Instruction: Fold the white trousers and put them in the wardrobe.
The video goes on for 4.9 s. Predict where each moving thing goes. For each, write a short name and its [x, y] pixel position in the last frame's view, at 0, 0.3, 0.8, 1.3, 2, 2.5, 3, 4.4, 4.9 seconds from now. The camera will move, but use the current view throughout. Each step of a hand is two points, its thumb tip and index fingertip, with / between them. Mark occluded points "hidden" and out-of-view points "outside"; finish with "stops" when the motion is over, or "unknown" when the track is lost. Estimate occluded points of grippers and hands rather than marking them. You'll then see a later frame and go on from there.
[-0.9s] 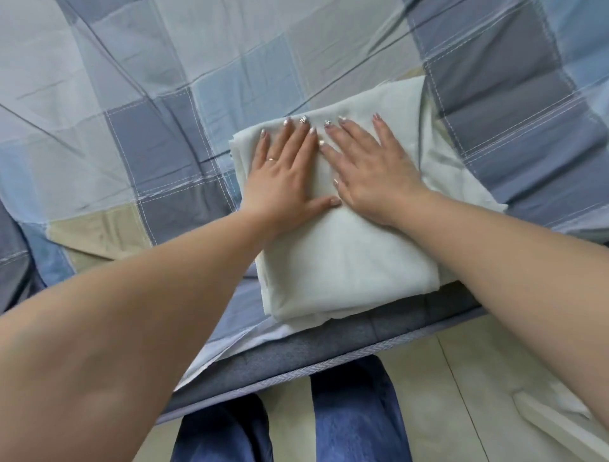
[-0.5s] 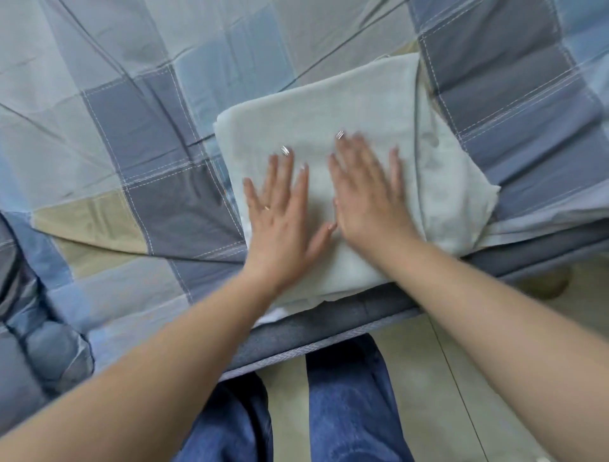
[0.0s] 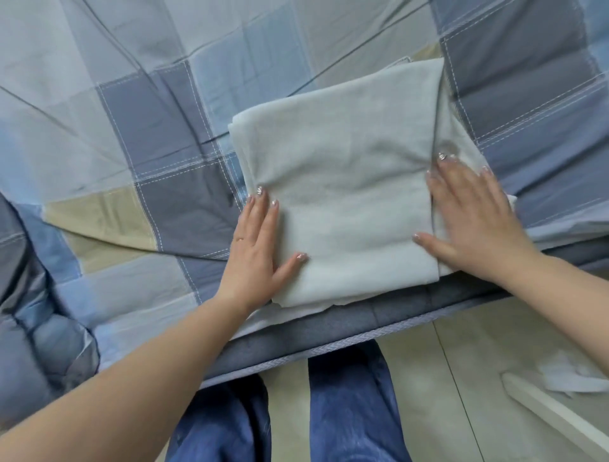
white folded trousers: [347, 186] [357, 182] [370, 237] hidden hidden hidden hidden outside hidden
left hand: [301, 246]/[272, 196] [282, 200]/[282, 202] [298, 214]/[293, 206] unknown
right hand: [416, 226]/[434, 172] [412, 161]/[427, 149] [413, 226]/[419, 210] unknown

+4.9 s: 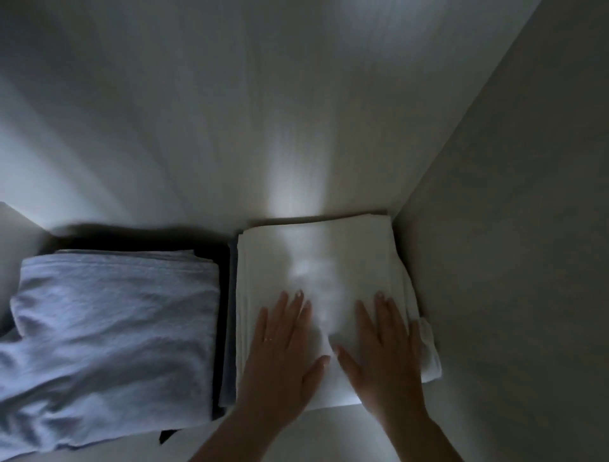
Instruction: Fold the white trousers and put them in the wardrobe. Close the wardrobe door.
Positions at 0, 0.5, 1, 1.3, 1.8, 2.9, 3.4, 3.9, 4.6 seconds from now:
left hand: [326, 354]/[306, 301] [276, 329]/[276, 299] unknown
right hand: [338, 338]/[359, 308] [394, 311]/[381, 291] unknown

